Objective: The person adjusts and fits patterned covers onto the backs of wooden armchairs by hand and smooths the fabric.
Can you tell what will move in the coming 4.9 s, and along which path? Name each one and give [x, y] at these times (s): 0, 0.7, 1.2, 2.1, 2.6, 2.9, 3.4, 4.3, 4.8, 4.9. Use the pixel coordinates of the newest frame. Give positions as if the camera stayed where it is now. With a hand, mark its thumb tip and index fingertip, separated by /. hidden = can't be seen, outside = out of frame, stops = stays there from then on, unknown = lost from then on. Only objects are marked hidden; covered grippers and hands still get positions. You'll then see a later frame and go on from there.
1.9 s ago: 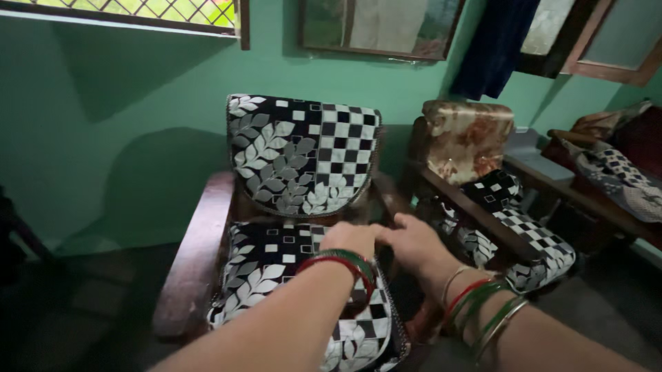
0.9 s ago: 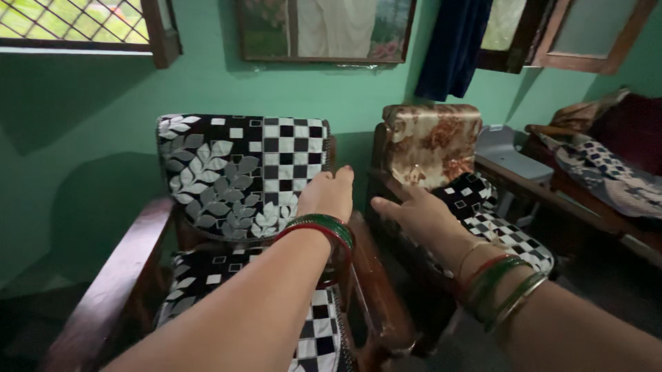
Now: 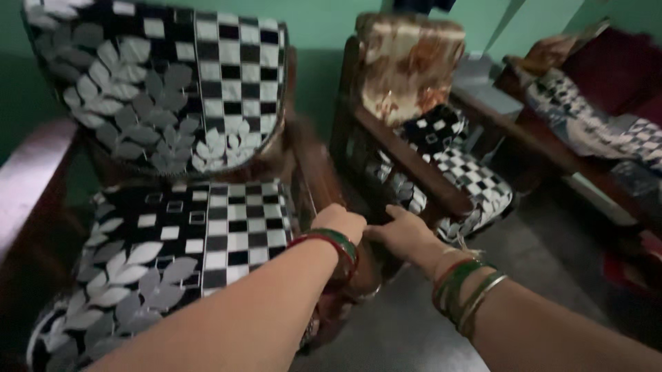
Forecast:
wooden armchair with cushions: [186, 202] [220, 201] [249, 202] [247, 195] [234, 189] [195, 203] stops
left hand: [356, 225]/[352, 223] [355, 234]/[333, 233] [362, 240]/[351, 243] [373, 225]/[365, 224] [372, 215]/[365, 217] [367, 196]/[360, 198] [324, 170]/[314, 155] outside outside outside
right hand: [368, 232]/[394, 207] [355, 269]/[383, 232] [373, 269]/[399, 232] [376, 247]/[404, 207] [376, 226]/[390, 198] [366, 182]/[375, 162] [316, 143]/[318, 126] outside/[51, 170] outside outside/[2, 155]

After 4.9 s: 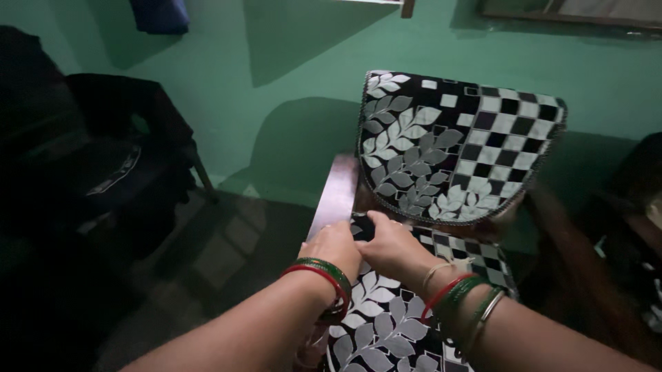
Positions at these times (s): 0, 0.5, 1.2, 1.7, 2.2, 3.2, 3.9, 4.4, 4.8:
wooden armchair with cushions: [443, 243] [443, 243] [427, 228] [420, 228] [421, 227] [421, 250] stops
left hand: [349, 243]/[347, 238] [333, 264]/[330, 246] [303, 327]/[332, 254] [296, 326]/[330, 257] [298, 307]/[327, 247] [331, 230]/[331, 225] [503, 304]/[494, 267] outside outside
right hand: [350, 245]/[372, 209] [333, 255]/[358, 231] [331, 272]/[351, 249] [330, 272]/[335, 257] [322, 262]/[322, 255] [342, 225]/[349, 202] [507, 284]/[508, 271] outside outside

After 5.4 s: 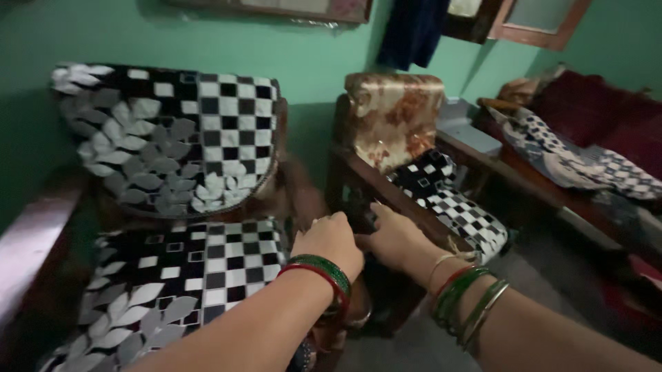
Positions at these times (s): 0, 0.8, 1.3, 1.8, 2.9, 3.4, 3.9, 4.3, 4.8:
wooden armchair with cushions: [191, 236] [191, 236] [234, 236] [235, 239] [228, 224] [183, 252] stops
left hand: [347, 245]/[342, 231] [361, 273]/[351, 261] [365, 280]/[340, 250] [366, 281]/[345, 246] [357, 264]/[360, 255] [367, 248]/[343, 216] [350, 224]/[341, 194] [339, 199]/[329, 169] [309, 187]/[308, 163]
right hand: [354, 242]/[376, 202] [357, 311]/[370, 267] [362, 296]/[379, 255] [369, 292]/[380, 253] [366, 266]/[380, 224] [367, 255]/[362, 243] [348, 197]/[339, 187] [336, 191]/[335, 168] [324, 185]/[319, 157]

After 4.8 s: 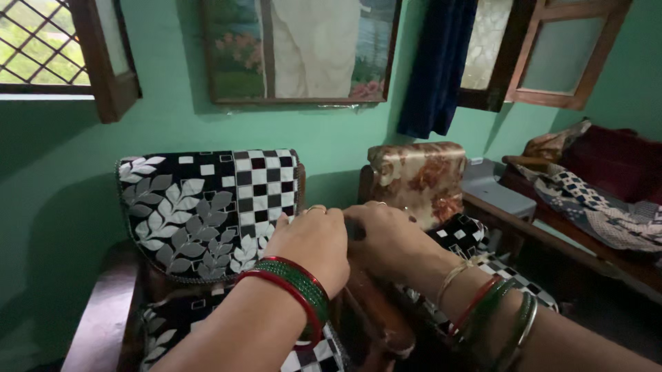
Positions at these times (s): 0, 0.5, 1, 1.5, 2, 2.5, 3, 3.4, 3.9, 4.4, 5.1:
left hand: [331, 252]/[331, 230] [288, 258]/[289, 236] [263, 260]/[263, 241] [205, 270]/[199, 243] [140, 295]/[134, 269] [84, 315]/[83, 284] outside/[35, 349] [99, 326]/[90, 304] [162, 216]/[164, 197] [193, 177]/[198, 164] [223, 161]/[220, 154]
right hand: [344, 249]/[341, 224] [299, 239]/[301, 238] [266, 248]/[266, 240] [208, 258]/[201, 238] [133, 283]/[141, 262] [92, 306]/[113, 273] [55, 364]/[83, 310] [112, 332]/[130, 289] [195, 218]/[205, 191] [229, 191]/[245, 169] [245, 162]/[249, 150]

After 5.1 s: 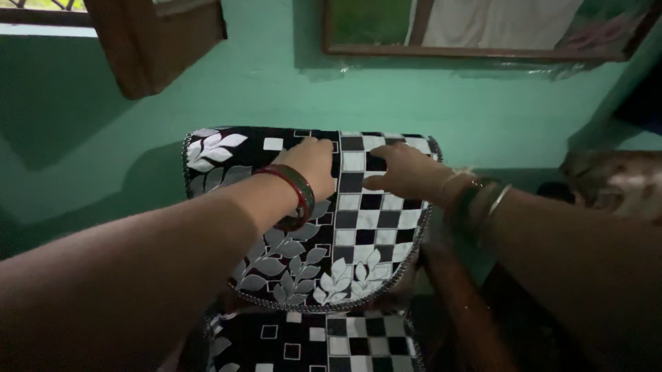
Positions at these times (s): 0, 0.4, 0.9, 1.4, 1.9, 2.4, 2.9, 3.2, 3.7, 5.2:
black and white patterned backrest cover: [319, 215] [319, 215] [332, 205] [334, 206] [336, 210] [338, 214] [347, 255] [347, 265] [335, 268] [365, 365]
left hand: [327, 180]/[323, 160] [314, 157]/[310, 151] [304, 157]/[307, 140] [307, 160]/[309, 158] [307, 156]/[307, 148] [313, 183]/[315, 181] [363, 156]/[373, 151] [357, 170]/[363, 150] [351, 159]/[351, 140] [318, 212]/[396, 12]
right hand: [365, 185]/[376, 154] [351, 168]/[359, 152] [380, 157]/[374, 141] [380, 170]/[383, 166] [382, 147]/[385, 146] [390, 197]/[396, 200] [387, 209]/[370, 188] [376, 246]/[358, 224] [364, 241]/[354, 224] [353, 222]/[386, 132]

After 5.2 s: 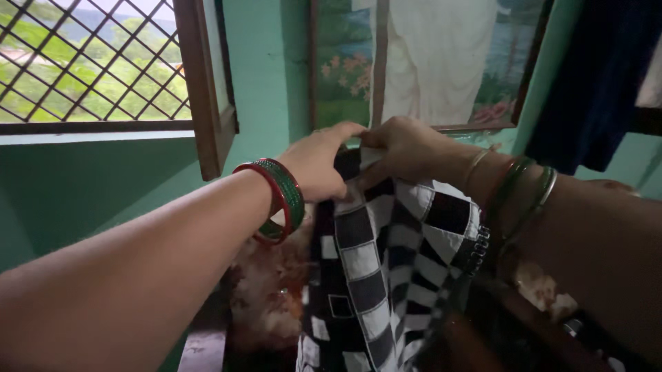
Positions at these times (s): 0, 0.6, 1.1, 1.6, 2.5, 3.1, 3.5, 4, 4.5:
black and white patterned backrest cover: [378, 263] [376, 275] [355, 274] [344, 280] [321, 280] [330, 292] [324, 285] [330, 270] [342, 272]
left hand: [348, 193]/[364, 124] [342, 234]/[314, 210] [300, 221]/[289, 203] [244, 219]/[232, 211] [244, 208]/[233, 196] [279, 192]/[261, 202] [247, 216]/[244, 200] [233, 204]/[232, 187] [246, 195]/[232, 196]
right hand: [363, 189]/[367, 162] [397, 180]/[398, 156] [427, 171]/[436, 154] [438, 187]/[443, 181] [432, 191]/[436, 187] [406, 174]/[410, 174] [427, 209]/[426, 192] [449, 175]/[439, 163] [453, 193]/[461, 186]

